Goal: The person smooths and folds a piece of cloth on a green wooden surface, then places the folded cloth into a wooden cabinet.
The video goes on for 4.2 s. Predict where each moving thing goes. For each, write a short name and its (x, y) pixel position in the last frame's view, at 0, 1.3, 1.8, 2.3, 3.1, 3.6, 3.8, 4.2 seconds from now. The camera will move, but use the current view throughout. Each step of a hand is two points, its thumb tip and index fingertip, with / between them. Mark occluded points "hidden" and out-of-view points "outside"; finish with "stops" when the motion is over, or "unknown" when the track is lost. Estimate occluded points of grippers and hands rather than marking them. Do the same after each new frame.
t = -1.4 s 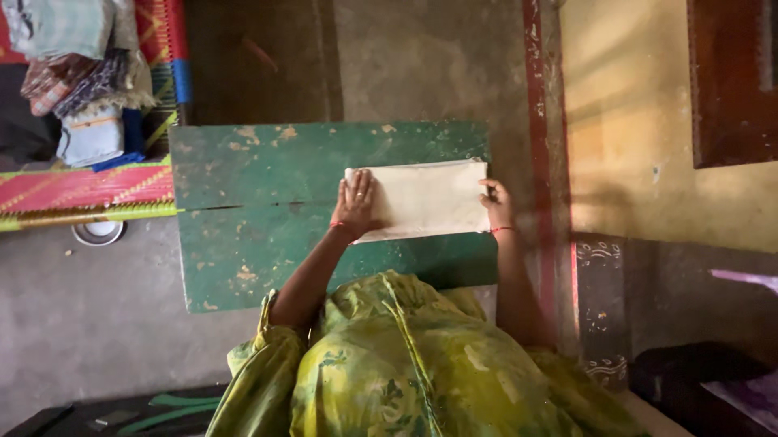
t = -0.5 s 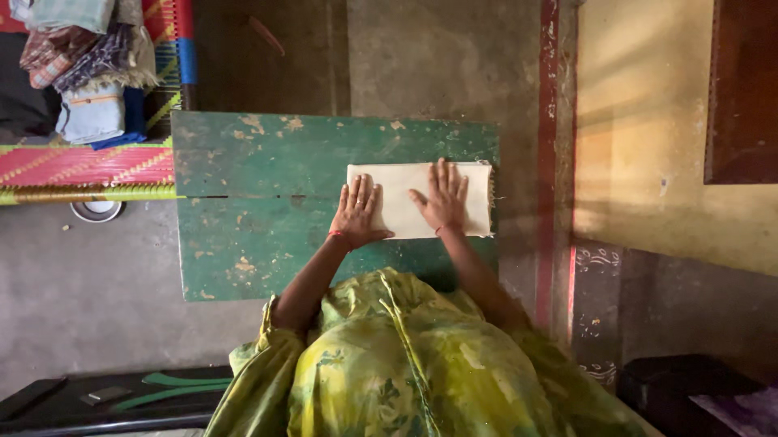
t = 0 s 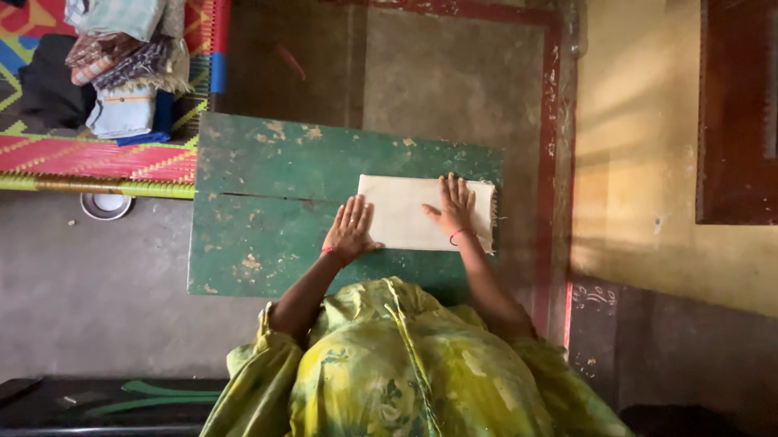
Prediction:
cream fringed cloth: (425, 214) (410, 220) (425, 219) (429, 218) (431, 224) stops
left hand: (383, 247)/(368, 204) (378, 234)/(372, 195) (407, 234)/(405, 189) (429, 236)/(417, 189) (428, 239)/(427, 208) (429, 244)/(430, 211) (429, 245)/(433, 213) (428, 245)/(436, 217)
right hand: (422, 207)/(443, 177) (419, 179)/(400, 189) (431, 176)/(403, 182) (437, 217)/(414, 212) (459, 234)/(467, 221) (455, 231)/(465, 226) (453, 225)/(463, 228) (459, 232)/(467, 225)

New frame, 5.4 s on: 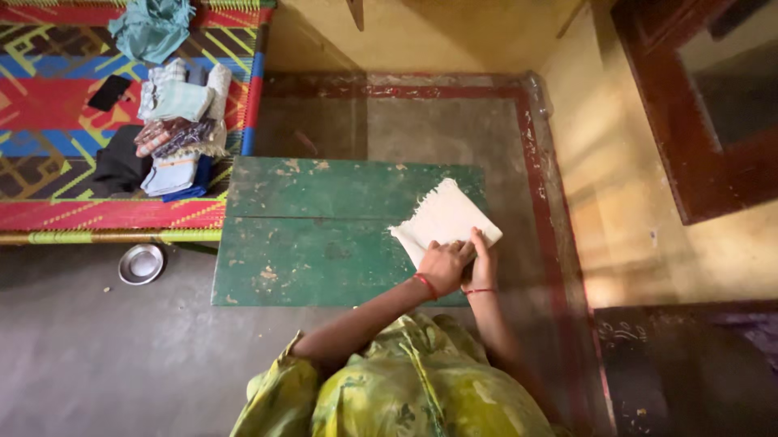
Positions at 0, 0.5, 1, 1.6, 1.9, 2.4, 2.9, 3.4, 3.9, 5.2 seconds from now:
cream fringed cloth: (445, 225) (485, 293) (582, 297) (604, 252) (612, 203) (598, 65) outside outside outside outside
left hand: (466, 271)/(473, 241) (460, 260)/(458, 252) (587, 297)/(589, 276) (613, 260)/(613, 241) (602, 182)/(598, 171) (556, 74)/(557, 82) outside outside outside outside
right hand: (476, 231)/(471, 233) (550, 286)/(518, 270) (655, 289)/(635, 276) (634, 266)/(652, 211) (629, 196)/(636, 188) (644, 42)/(635, 50) outside outside outside outside

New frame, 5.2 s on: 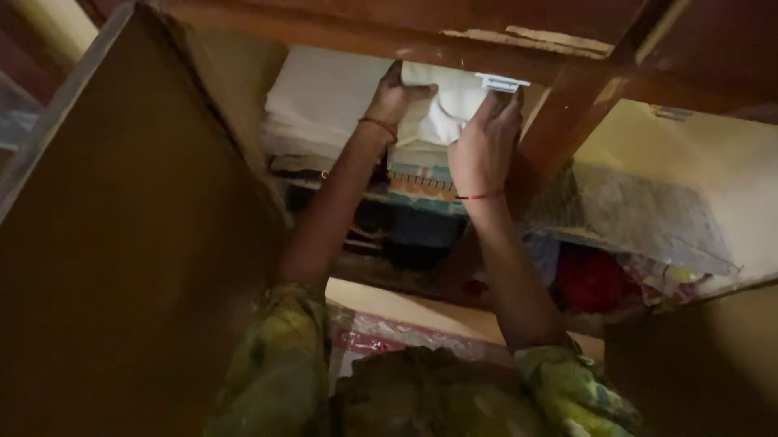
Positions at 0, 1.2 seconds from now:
cream fringed cloth: (452, 107) (442, 121)
left hand: (436, 86)/(431, 54) (434, 102)/(428, 77)
right hand: (472, 124)/(497, 85) (420, 107)/(438, 74)

